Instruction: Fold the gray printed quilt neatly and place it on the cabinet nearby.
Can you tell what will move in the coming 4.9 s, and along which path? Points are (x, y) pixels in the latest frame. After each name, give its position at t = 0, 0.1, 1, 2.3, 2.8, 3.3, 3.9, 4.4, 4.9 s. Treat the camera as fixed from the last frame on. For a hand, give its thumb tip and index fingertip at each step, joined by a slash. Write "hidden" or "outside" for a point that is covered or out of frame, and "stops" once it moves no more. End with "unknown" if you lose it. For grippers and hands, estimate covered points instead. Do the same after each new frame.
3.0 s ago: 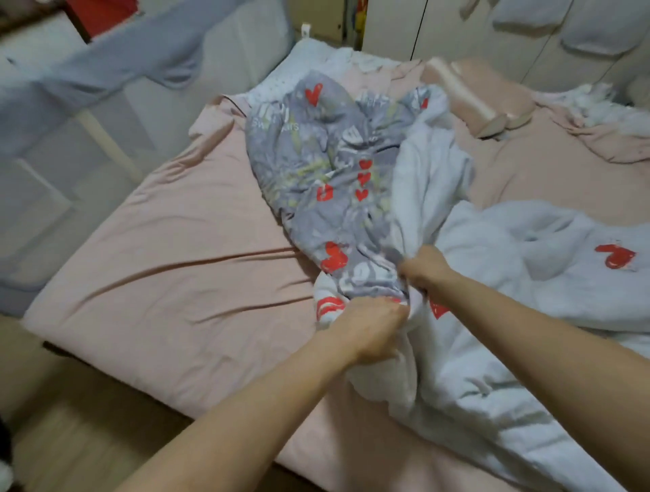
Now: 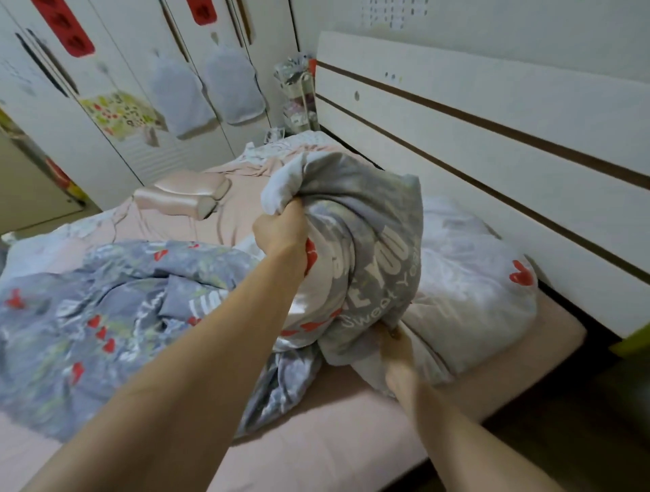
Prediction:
gray and white printed quilt: hidden (312, 297) (435, 288) (391, 224) (417, 176) (383, 221) (391, 224) (410, 233) (417, 245)

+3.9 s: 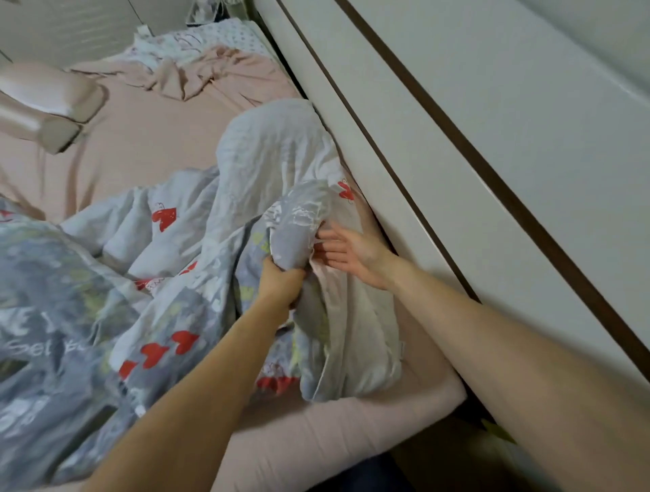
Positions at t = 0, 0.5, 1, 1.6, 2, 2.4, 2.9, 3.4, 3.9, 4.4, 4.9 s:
gray and white printed quilt: (193, 294) (237, 298) (254, 308) (227, 324) (258, 349) (270, 326) (293, 326) (253, 371) (239, 350) (246, 285) (272, 285)
left hand: (307, 267)/(285, 254) (309, 290)/(289, 265) (346, 339)/(317, 289) (295, 327)/(288, 307) (436, 370)/(435, 382) (416, 372)/(407, 337) (357, 363)/(353, 343) outside/(396, 472) (348, 331)/(336, 306) (328, 274)/(299, 254) (341, 271)/(333, 246)

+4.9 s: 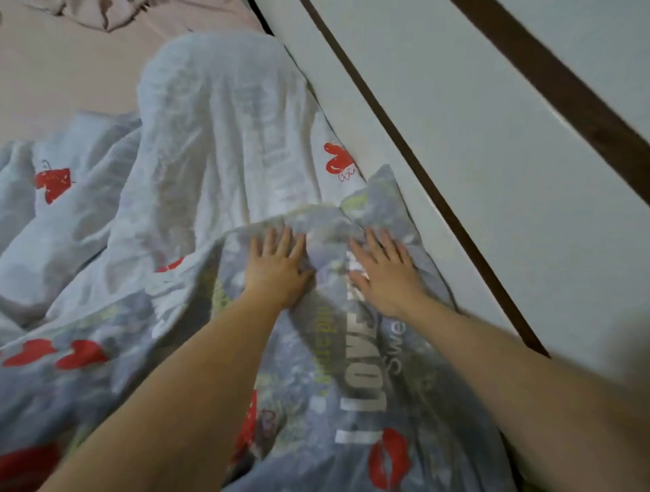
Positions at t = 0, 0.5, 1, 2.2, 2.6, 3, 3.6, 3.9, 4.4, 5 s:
gray and white printed quilt: (203, 284) (114, 268) (114, 268) (114, 268) outside outside hidden outside outside outside
left hand: (310, 262)/(298, 225) (4, 291)/(18, 275) unknown
right hand: (351, 267)/(355, 228) (183, 265)/(198, 274) unknown

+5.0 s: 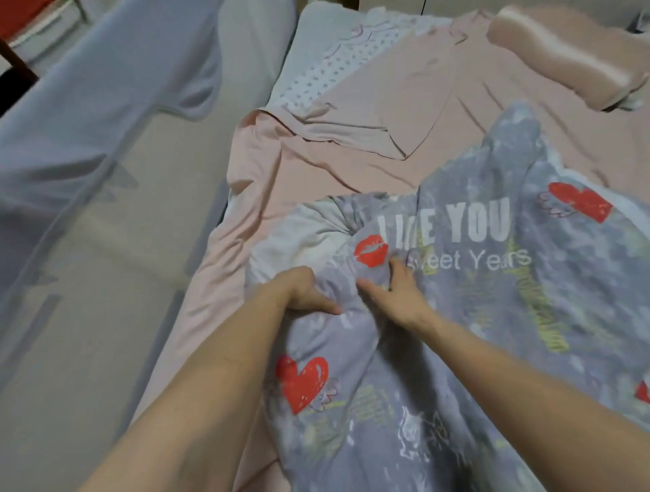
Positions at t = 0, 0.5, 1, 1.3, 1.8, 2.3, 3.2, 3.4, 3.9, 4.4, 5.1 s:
gray and white printed quilt: (482, 314) (462, 325) (555, 486) outside outside outside outside (473, 340) (503, 281) (373, 98) (357, 103)
left hand: (341, 309)/(310, 287) (194, 436)/(175, 411) outside outside outside outside/(59, 109) (396, 163)/(430, 171) (418, 184)/(449, 191) (391, 158)/(406, 162) (232, 36)/(243, 45) (251, 49)/(264, 61)
right hand: (354, 281)/(382, 262) (212, 338)/(231, 317) outside outside outside (126, 329)/(151, 325) (351, 236)/(399, 227) (375, 246)/(412, 245) (354, 194)/(370, 198) (204, 93)/(224, 116) (218, 126)/(220, 122)

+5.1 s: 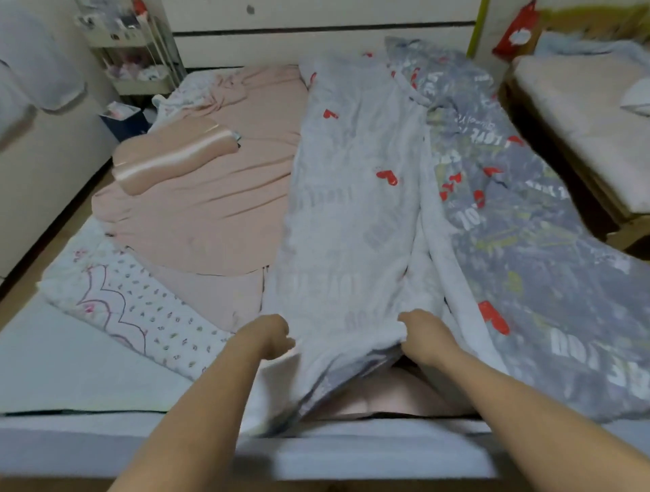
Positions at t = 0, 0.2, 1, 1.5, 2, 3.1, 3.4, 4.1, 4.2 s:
gray and white printed quilt: (427, 208) (407, 224) (386, 219) (427, 214) (428, 211) (590, 261) (575, 259) (599, 206) (611, 196)
left hand: (289, 337)/(279, 336) (264, 347)/(254, 342) (236, 293)/(225, 298) (187, 320)/(194, 313) (279, 284)/(282, 289) outside (612, 303)/(600, 300) outside outside
right hand: (405, 337)/(397, 339) (369, 334)/(357, 296) (321, 323)/(319, 295) (337, 330)/(338, 323) (378, 334)/(367, 322) outside outside outside outside

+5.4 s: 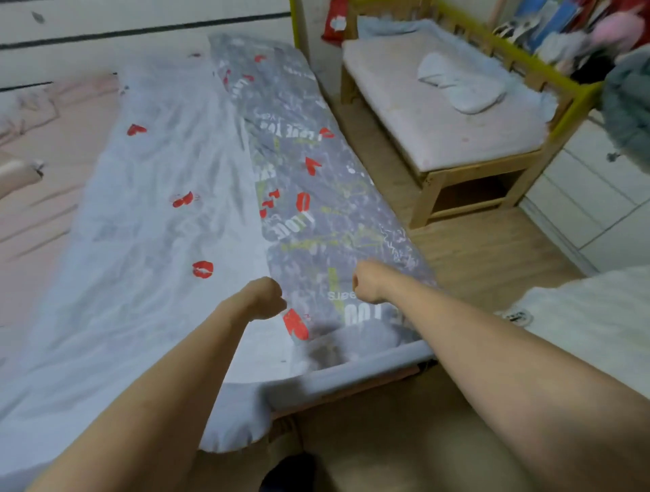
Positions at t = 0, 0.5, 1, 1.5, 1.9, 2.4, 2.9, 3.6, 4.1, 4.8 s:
gray and white printed quilt: (244, 208) (246, 248) (233, 250) (220, 208) (220, 208) (220, 208) (220, 208) (220, 208) (243, 223) (207, 240)
left hand: (282, 301)/(275, 299) (295, 313)/(290, 331) (256, 343)/(240, 329) (361, 232)/(353, 227) (490, 175)/(470, 177) (367, 139)/(351, 141) (318, 101)/(303, 105) (259, 115)/(254, 117) (253, 153)/(250, 158) (215, 151)/(186, 174)
right hand: (366, 288)/(367, 295) (290, 355)/(324, 315) (269, 365)/(271, 353) (415, 233)/(412, 237) (547, 173)/(534, 182) (439, 126)/(432, 134) (366, 70)/(365, 78) (275, 89)/(267, 95) (250, 137)/(247, 137) (185, 149)/(191, 150)

